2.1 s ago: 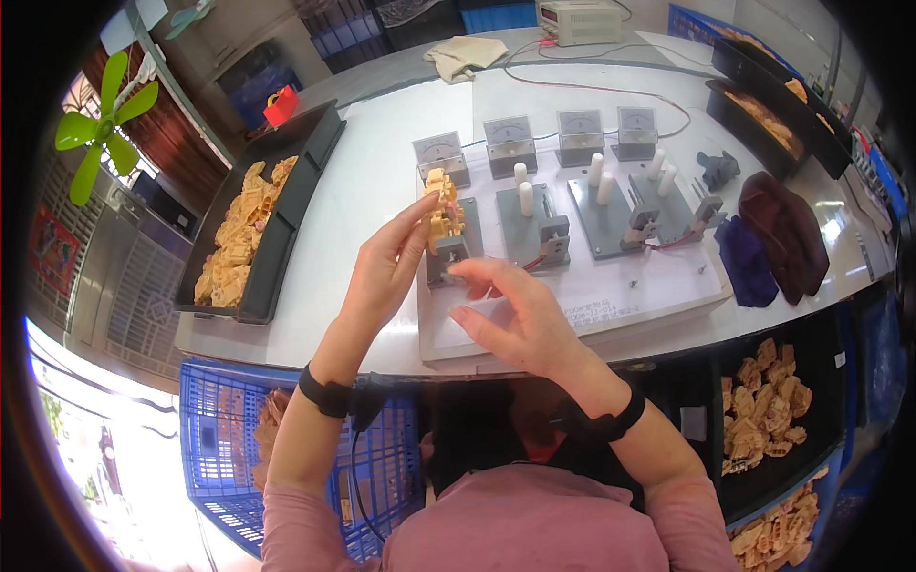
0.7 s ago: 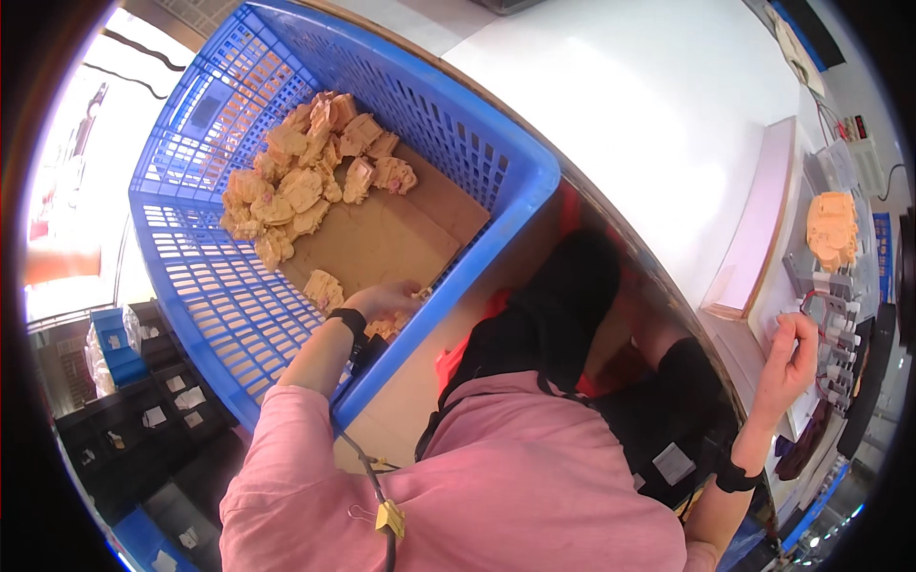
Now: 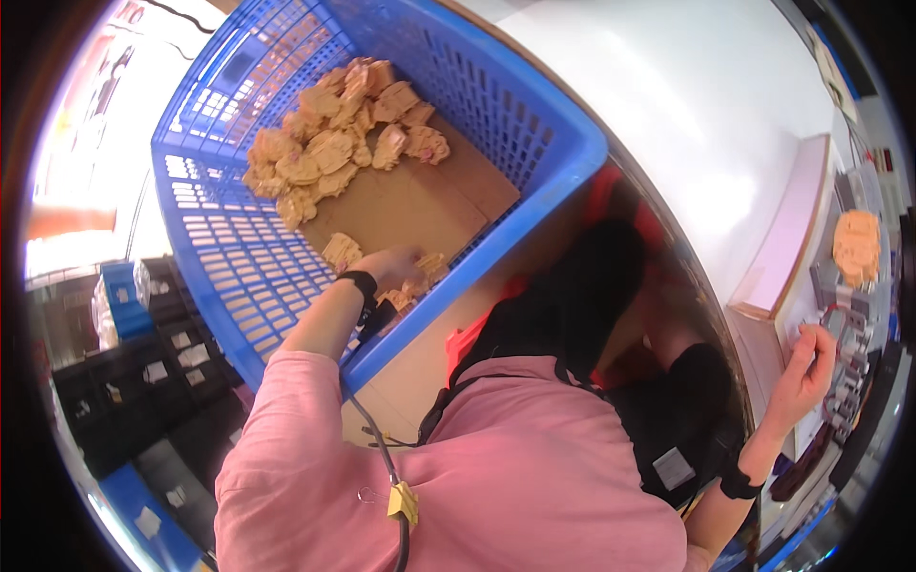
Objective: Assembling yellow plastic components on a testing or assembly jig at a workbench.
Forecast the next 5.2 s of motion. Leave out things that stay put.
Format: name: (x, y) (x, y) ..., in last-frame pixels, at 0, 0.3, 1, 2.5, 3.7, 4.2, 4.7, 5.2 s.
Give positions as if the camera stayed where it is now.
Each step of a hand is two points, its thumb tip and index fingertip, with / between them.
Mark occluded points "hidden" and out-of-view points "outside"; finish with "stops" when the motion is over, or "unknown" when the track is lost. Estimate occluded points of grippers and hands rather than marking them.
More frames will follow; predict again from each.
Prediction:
yellow plastic gearbox: (426, 269) (387, 209) (873, 205) hidden (896, 283) (893, 287) (890, 291) (890, 325)
left hand: (424, 274)/(425, 260) (372, 209)/(381, 202) (891, 180)/(875, 189) unknown
right hand: (807, 336)/(804, 334) (804, 327)/(800, 324) (802, 386)/(807, 389) (825, 371)/(847, 348) (820, 368)/(846, 342) stops

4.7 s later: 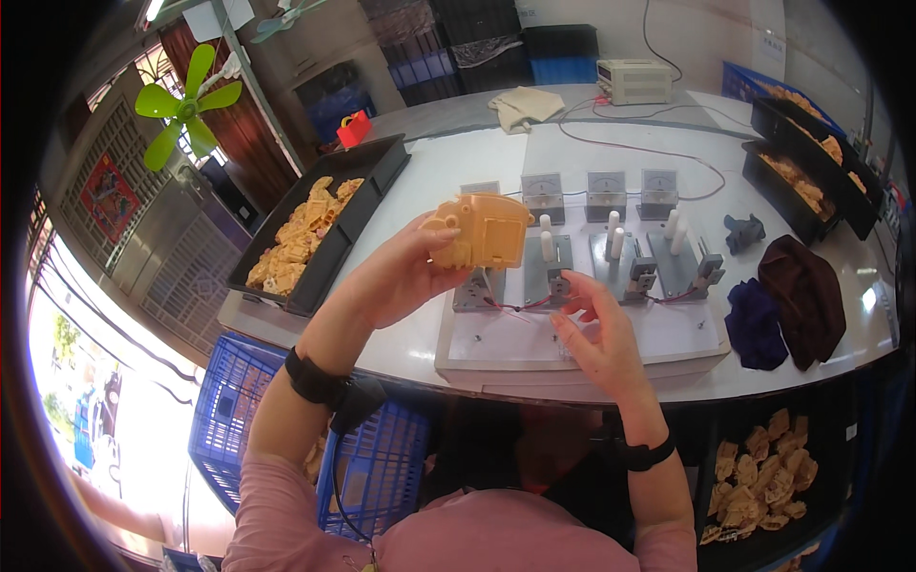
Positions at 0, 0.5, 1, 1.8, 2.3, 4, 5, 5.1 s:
yellow plastic gearbox: (479, 232) (485, 244) (489, 238) (508, 205) (541, 223) (546, 253) (653, 408) (704, 420)
left hand: (448, 227)/(468, 215) (469, 277)/(467, 239) (471, 271)/(469, 233) (492, 223)/(506, 197) (539, 252)/(573, 236) (533, 267)/(567, 238) (621, 430)/(655, 355) (627, 429)/(650, 347)
right hand: (557, 322)/(567, 276) (557, 320)/(566, 273) (558, 318)/(561, 282) (556, 323)/(560, 295) (555, 327)/(559, 296) (553, 310)/(565, 283) (659, 434)/(666, 399) (704, 443)/(706, 426)

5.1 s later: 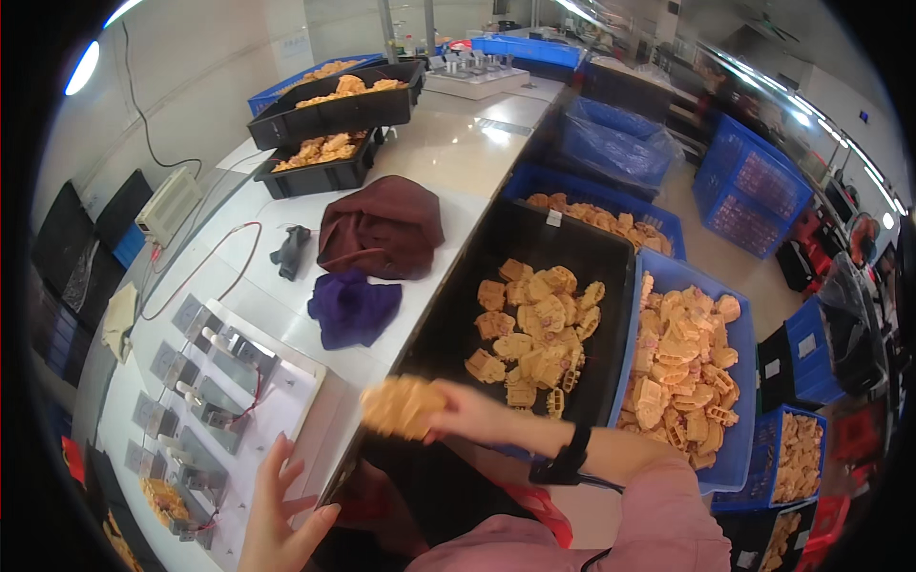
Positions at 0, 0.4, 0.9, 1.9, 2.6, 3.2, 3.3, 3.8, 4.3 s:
yellow plastic gearbox: (401, 408) (590, 183) hidden hidden hidden hidden hidden hidden hidden
left hand: (331, 510)/(280, 445) (303, 537)/(257, 476) (256, 570)/(212, 522) (241, 571)/(225, 565) (238, 567)/(228, 561) stops
right hand: (421, 419)/(412, 403) (592, 186)/(595, 190) (482, 255)/(478, 254) (252, 546)/(243, 545) (243, 534)/(239, 530) (240, 524)/(238, 521) (240, 524)/(238, 522) stops

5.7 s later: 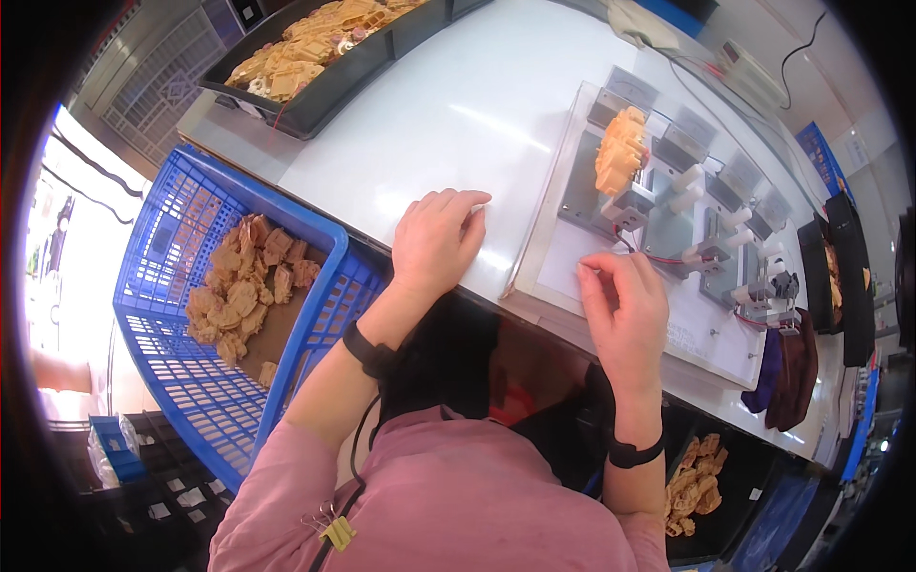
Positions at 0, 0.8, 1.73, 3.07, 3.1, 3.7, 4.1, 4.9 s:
left hand: (477, 215)/(485, 203) (467, 213)/(476, 200) (465, 213)/(474, 201) (468, 213)/(475, 201) (468, 213)/(475, 200) (467, 209)/(473, 197) (459, 208)/(467, 197) (459, 210)/(465, 198)
right hand: (586, 272)/(595, 267) (578, 267)/(588, 270) (580, 263)/(591, 265) (605, 281)/(611, 268) (616, 285)/(623, 272) (785, 494)/(751, 456) (773, 505)/(742, 452) outside/(604, 537)

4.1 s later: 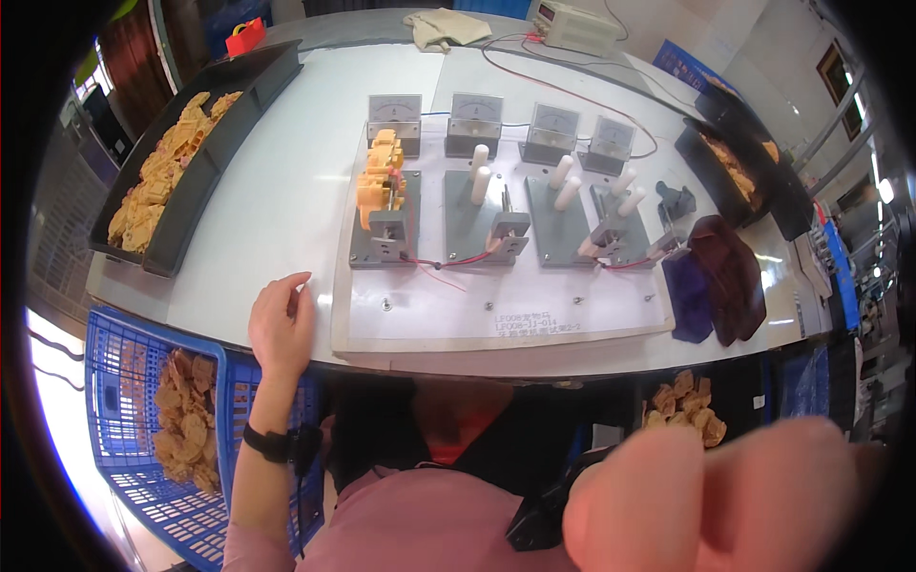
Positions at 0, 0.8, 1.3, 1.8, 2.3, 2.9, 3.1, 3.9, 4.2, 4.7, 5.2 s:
right hand: outside/(403, 496) outside/(282, 556) outside outside unknown

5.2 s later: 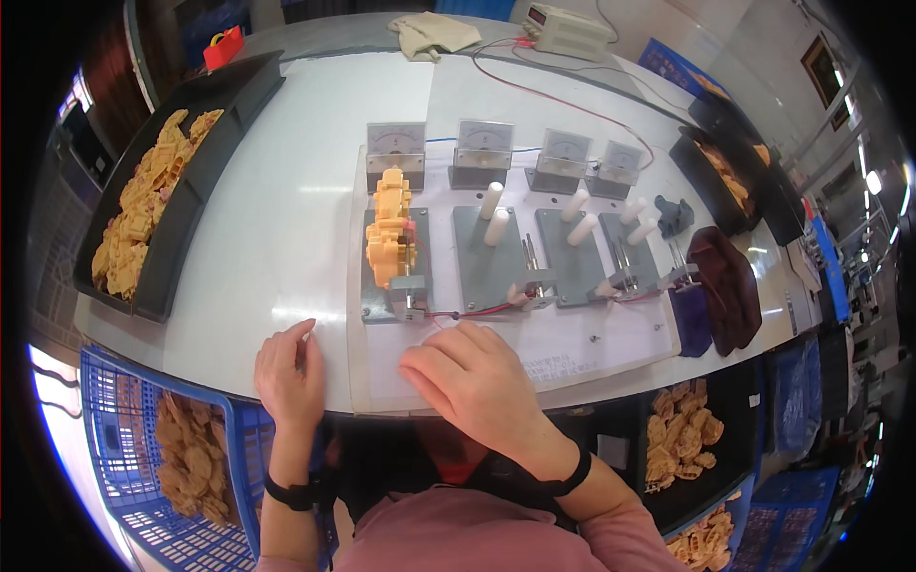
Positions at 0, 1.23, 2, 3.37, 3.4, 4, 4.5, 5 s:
yellow plastic gearbox: (391, 226) (391, 226) (353, 136) hidden hidden hidden hidden hidden
yellow plastic gearbox: hidden hidden hidden hidden hidden (227, 435) (261, 447) (275, 458)
yellow plastic gearbox: hidden hidden hidden hidden hidden (186, 465) (186, 465) (220, 453)
yellow gearbox with pink gear: hidden hidden hidden (237, 421) (237, 421) (237, 421) (262, 414) (279, 415)
left hand: (307, 342)/(309, 328) (303, 319)/(292, 289) (326, 133)/(352, 67) (194, 421)/(189, 384) (167, 414)/(163, 383) (219, 444)/(210, 438) (274, 430)/(251, 421) (242, 450)/(224, 447)
right hand: (413, 370)/(417, 364) (411, 350)/(431, 304) (381, 348)/(411, 279) (662, 384)/(653, 378) (608, 393)/(600, 389) (305, 391)/(260, 370) (313, 386)/(274, 367) (309, 385)/(267, 368)

